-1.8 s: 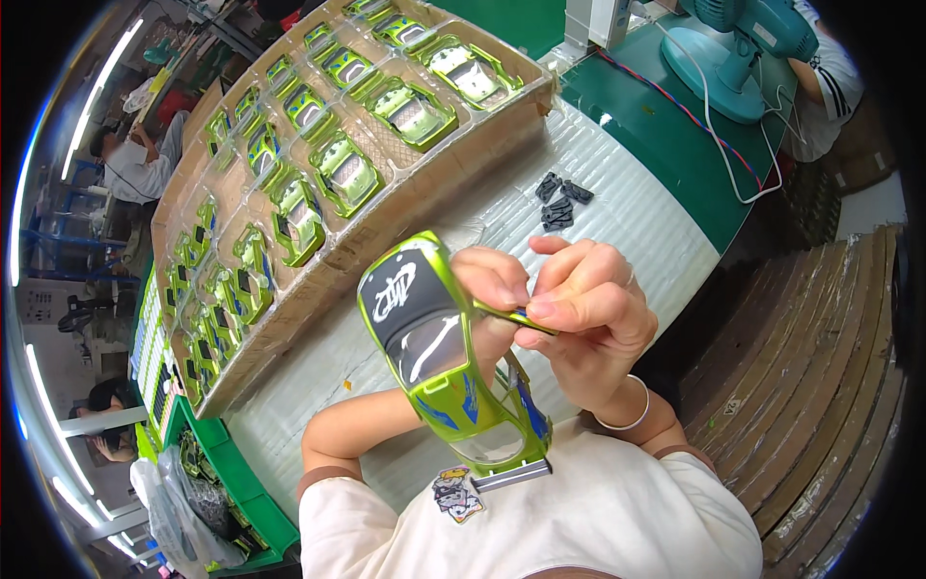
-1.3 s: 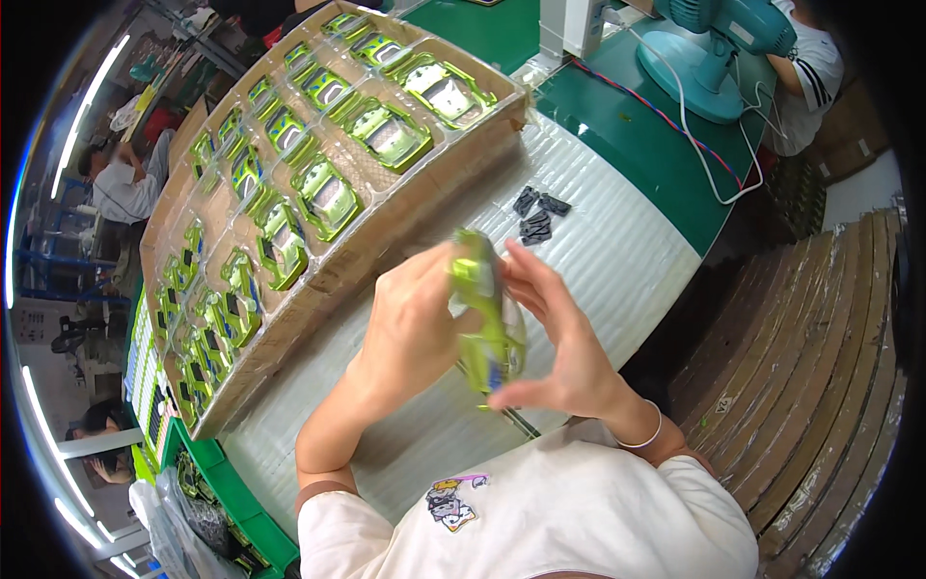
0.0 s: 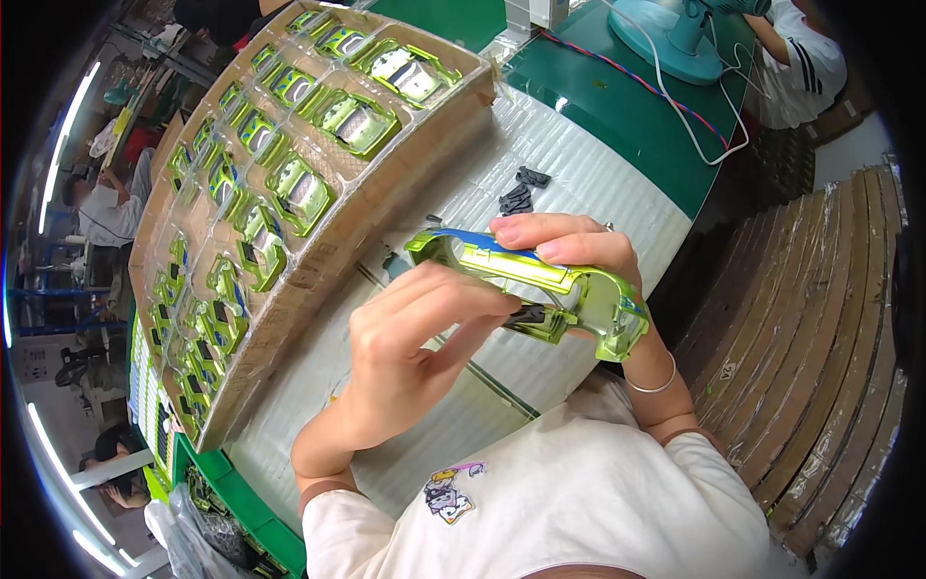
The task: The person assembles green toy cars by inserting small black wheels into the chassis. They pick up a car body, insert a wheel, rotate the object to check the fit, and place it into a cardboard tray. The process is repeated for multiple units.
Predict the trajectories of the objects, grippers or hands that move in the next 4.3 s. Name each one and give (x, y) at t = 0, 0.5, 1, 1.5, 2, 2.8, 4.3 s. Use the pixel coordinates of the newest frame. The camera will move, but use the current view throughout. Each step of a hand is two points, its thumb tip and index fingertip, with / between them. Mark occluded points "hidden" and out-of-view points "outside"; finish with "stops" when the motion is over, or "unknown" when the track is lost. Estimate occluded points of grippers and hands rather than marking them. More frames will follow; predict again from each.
green toy car body: (528, 287) (518, 296) (507, 313) (507, 313) (517, 297) (551, 307) (567, 358)
small black plastic part: (530, 313) (536, 343) (526, 343) (526, 341) (531, 329) hidden hidden
left hand: (491, 316)/(502, 298) (504, 351)/(525, 323) (486, 346)/(512, 322) (466, 351)/(514, 331) (488, 344)/(513, 322) (493, 333)/(505, 249) (529, 398)/(523, 305)
right hand: (526, 310)/(547, 251) (517, 319)/(527, 259) (500, 331)/(509, 282) (501, 324)/(508, 275) (500, 326)/(515, 250) (526, 331)/(507, 266) (499, 362)/(562, 308)

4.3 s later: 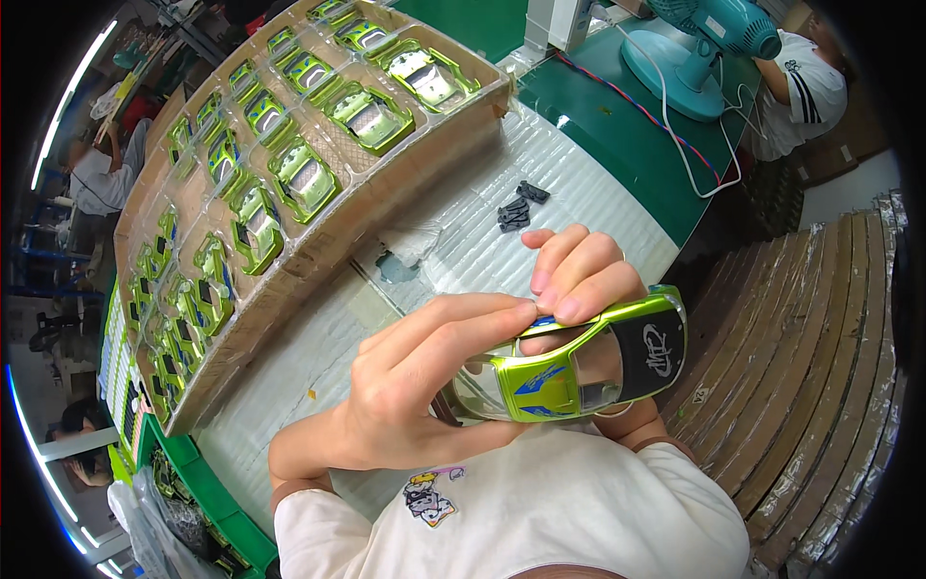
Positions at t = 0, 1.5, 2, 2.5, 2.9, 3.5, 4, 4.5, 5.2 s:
green toy car body: (564, 365) (566, 357) (568, 349) (569, 350) (546, 308) (538, 294) (550, 314) (556, 322) (567, 341)
left hand: (520, 403)/(528, 311) (518, 398)/(527, 314) (520, 393)/(527, 305) (526, 390)/(529, 302) (514, 371)/(501, 266) (511, 360)/(496, 252) (522, 371)/(508, 270) (531, 375)/(520, 278) (525, 387)/(527, 296)
right hand: (498, 365)/(565, 317) (515, 357)/(557, 308) (510, 354)/(552, 298) (501, 347)/(544, 302) (516, 314)/(525, 246) (516, 286)/(514, 221) (533, 288)/(547, 252) (507, 309)/(550, 272) (510, 332)/(560, 291)

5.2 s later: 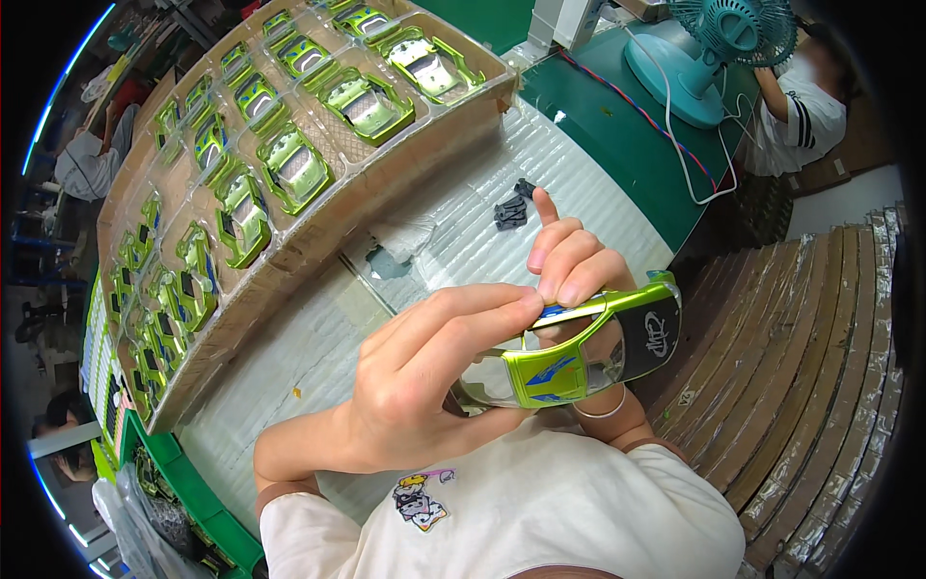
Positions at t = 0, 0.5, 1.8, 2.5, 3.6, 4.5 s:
green toy car body: (567, 347) (532, 249) (182, 172) stops
green toy car body: (210, 142) (210, 142) (210, 142) (254, 41) (622, 231) (642, 195)
left hand: (521, 393)/(529, 301) (515, 330)/(494, 225) (228, 135)/(196, 146) (273, 94)/(220, 71) (535, 191)/(536, 182) (607, 155)/(605, 147)
right hand: (508, 338)/(562, 297) (602, 265)/(556, 202) (578, 207)/(582, 186) (560, 227)/(550, 191) (649, 242)/(637, 205) (660, 209)/(624, 173)

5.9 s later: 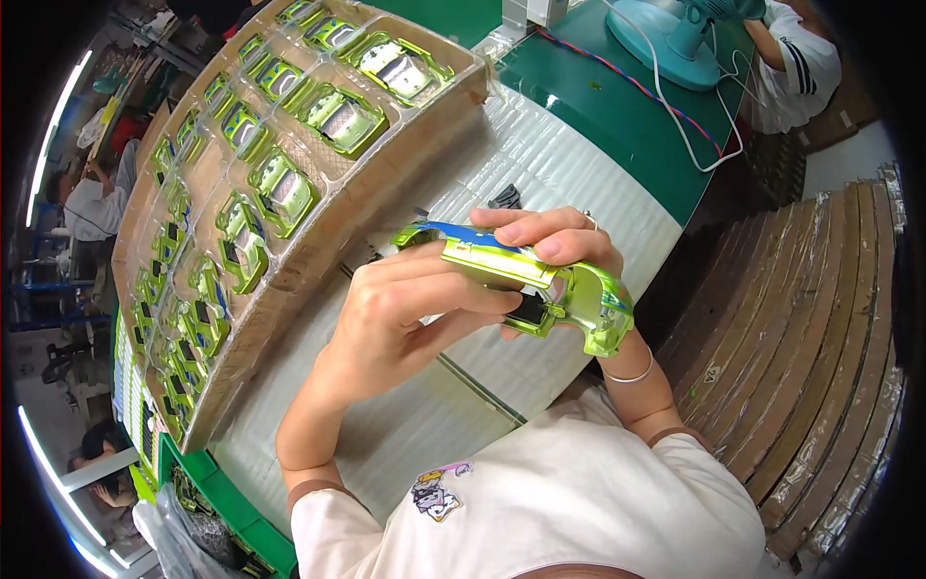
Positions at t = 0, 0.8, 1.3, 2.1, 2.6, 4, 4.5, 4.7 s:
green toy car body: (518, 282) (510, 294) (525, 266) (546, 321) (551, 331) (550, 292) (517, 316) (517, 316)
left hand: (491, 318)/(502, 303) (476, 333)/(512, 317) (489, 319)/(499, 285) (517, 375)/(499, 263) (519, 376)/(507, 285) (503, 210)/(496, 183) (502, 178)/(506, 153) (501, 175)/(501, 157)
right hand: (496, 324)/(529, 254) (495, 339)/(514, 261) (540, 335)/(539, 179) (513, 298)/(536, 263) (493, 324)/(528, 287) (570, 325)/(576, 241) (465, 170)/(436, 92) (231, 134)/(251, 84)

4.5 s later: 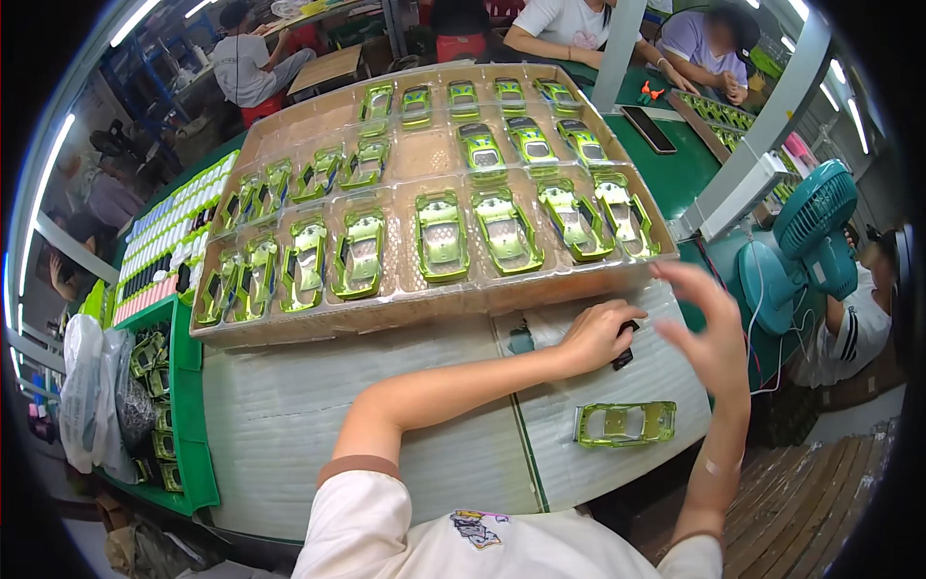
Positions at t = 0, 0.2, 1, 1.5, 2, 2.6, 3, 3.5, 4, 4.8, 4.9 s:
green toy car body: (480, 149) (479, 149) (702, 198) (672, 394) (662, 414) (653, 420) (659, 414) (687, 407) (649, 479) (679, 490) (674, 484)
small black plastic part: (629, 327) (632, 322) (643, 320) (680, 403) (669, 436) (659, 445) (661, 442) hidden hidden hidden hidden
left hand: (628, 331)/(641, 316) (630, 329)/(636, 316) (632, 325)/(638, 310) (635, 394)/(673, 383) (635, 426)/(666, 420) (625, 434)/(656, 429) (623, 434)/(658, 432) (657, 422)/(678, 346) (651, 464)/(668, 426) (650, 489)/(687, 438) (654, 486)/(681, 434)
right hand: (649, 320)/(662, 262) (488, 149)/(520, 126) (723, 220)/(704, 161) (655, 416)/(712, 367) (687, 425)/(710, 398) (673, 433)/(698, 408) (673, 429)/(705, 393) (718, 397)/(712, 326) (654, 471)/(664, 465) (676, 463)/(696, 460) (662, 458)/(693, 450)

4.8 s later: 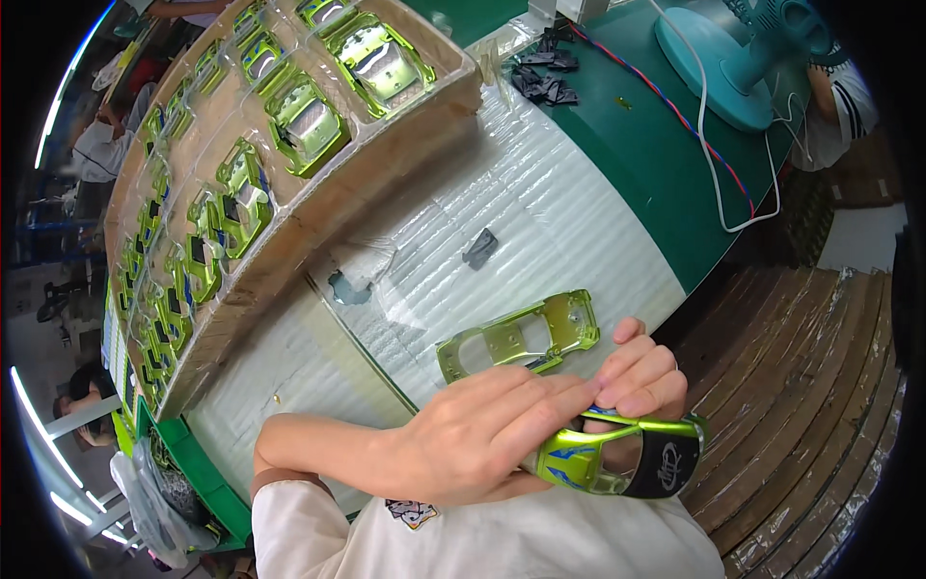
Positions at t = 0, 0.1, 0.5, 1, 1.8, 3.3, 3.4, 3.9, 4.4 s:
green toy car body: (608, 452) (600, 440) (593, 427) (593, 418) (588, 379) (630, 265) (669, 268) (683, 330) (632, 320)
small black plastic part: hidden hidden hidden hidden hidden hidden hidden (546, 56) (551, 186)
left hand: (554, 456)/(592, 384) (558, 453)/(582, 377) (542, 442)/(569, 364) (546, 431)/(555, 365) (528, 407)/(550, 323) (575, 283)/(632, 204) (579, 150)/(600, 96) (545, 93)/(545, 78) (511, 191)/(532, 183)
right hand: (578, 428)/(623, 411) (557, 416)/(615, 396) (538, 409)/(601, 390) (555, 383)/(593, 381) (551, 350)/(593, 338) (648, 300)/(670, 210) (674, 315)/(707, 217) (641, 385)/(747, 314) (616, 382)/(667, 242)

